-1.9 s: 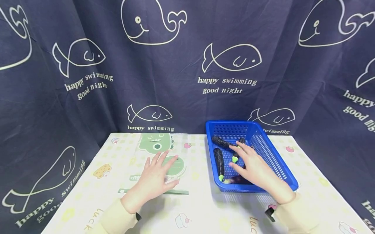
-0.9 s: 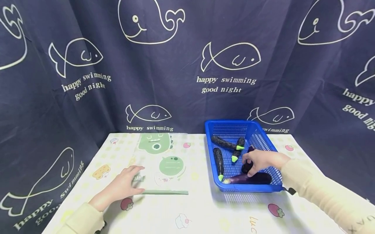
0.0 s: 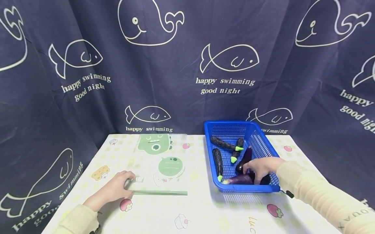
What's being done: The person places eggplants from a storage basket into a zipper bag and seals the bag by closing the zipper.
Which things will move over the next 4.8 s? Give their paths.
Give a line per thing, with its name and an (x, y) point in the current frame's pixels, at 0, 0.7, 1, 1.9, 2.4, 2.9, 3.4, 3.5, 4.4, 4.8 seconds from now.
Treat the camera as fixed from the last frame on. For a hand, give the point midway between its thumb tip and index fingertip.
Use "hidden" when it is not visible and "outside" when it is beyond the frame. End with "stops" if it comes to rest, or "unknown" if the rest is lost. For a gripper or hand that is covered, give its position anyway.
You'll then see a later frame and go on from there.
clear zipper bag with green print: (158, 162) (158, 163) (158, 162) (159, 161) (160, 162) (162, 163) (164, 164) (165, 164) (170, 162) (171, 162)
purple eggplant with pale green stem: (247, 179) (247, 180) (246, 177) (245, 168) (242, 161) (234, 158) (231, 157) (231, 157) (219, 159) (212, 160)
left hand: (137, 187) (134, 191) (134, 189) (136, 182) (138, 183) (140, 185) (143, 187) (144, 188) (149, 182) (149, 181)
right hand: (256, 183) (253, 183) (252, 180) (251, 170) (248, 163) (240, 160) (237, 159) (236, 159) (225, 161) (219, 163)

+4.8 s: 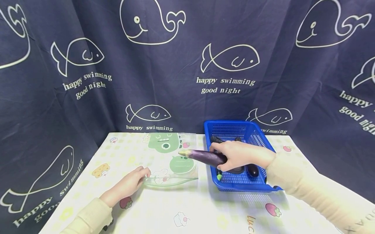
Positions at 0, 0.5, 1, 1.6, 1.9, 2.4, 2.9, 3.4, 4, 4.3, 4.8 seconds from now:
purple eggplant with pale green stem: (212, 159) (203, 162) (196, 167) (189, 173) (186, 179) (183, 185) (182, 188) (181, 191) (179, 191) (177, 191) (176, 190)
right hand: (218, 162) (209, 166) (202, 170) (194, 177) (191, 182) (189, 188) (188, 193) (188, 196) (186, 197) (184, 197) (182, 196)

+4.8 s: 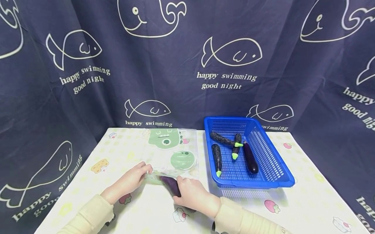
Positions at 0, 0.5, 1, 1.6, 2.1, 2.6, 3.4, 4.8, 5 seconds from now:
purple eggplant with pale green stem: (175, 187) (174, 184) (175, 185) (177, 185) (177, 185) (176, 183) (172, 179) stops
right hand: (181, 193) (180, 188) (181, 192) (188, 201) (189, 201) (185, 198) (178, 190) (184, 196) (184, 198)

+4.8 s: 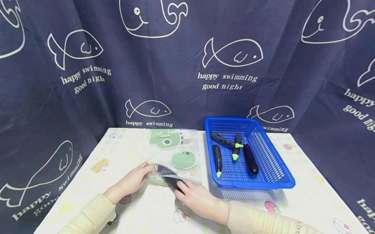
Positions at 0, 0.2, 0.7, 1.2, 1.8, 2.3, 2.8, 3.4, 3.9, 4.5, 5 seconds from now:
purple eggplant with pale green stem: (171, 180) (171, 180) (170, 179) (167, 175) (165, 172) (164, 169) (166, 167) stops
right hand: (184, 197) (184, 198) (182, 197) (180, 194) (178, 192) (176, 189) (178, 187) (181, 185) (182, 186) (187, 187) (197, 173)

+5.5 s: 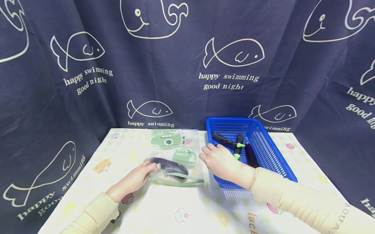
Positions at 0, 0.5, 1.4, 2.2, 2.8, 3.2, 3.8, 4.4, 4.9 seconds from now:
right hand: (210, 158) (220, 145) (236, 141) (246, 145) (251, 151) (253, 155) stops

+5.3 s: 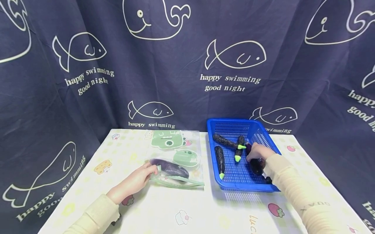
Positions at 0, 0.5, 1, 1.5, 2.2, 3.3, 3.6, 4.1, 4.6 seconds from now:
dark purple eggplant: (254, 159) (252, 156) (251, 155) (248, 154) (245, 152) (235, 151) (230, 153) (223, 157) (215, 162)
right hand: (256, 156) (255, 153) (253, 152) (249, 149) (244, 148) (233, 146) (229, 148) (221, 151) (213, 156)

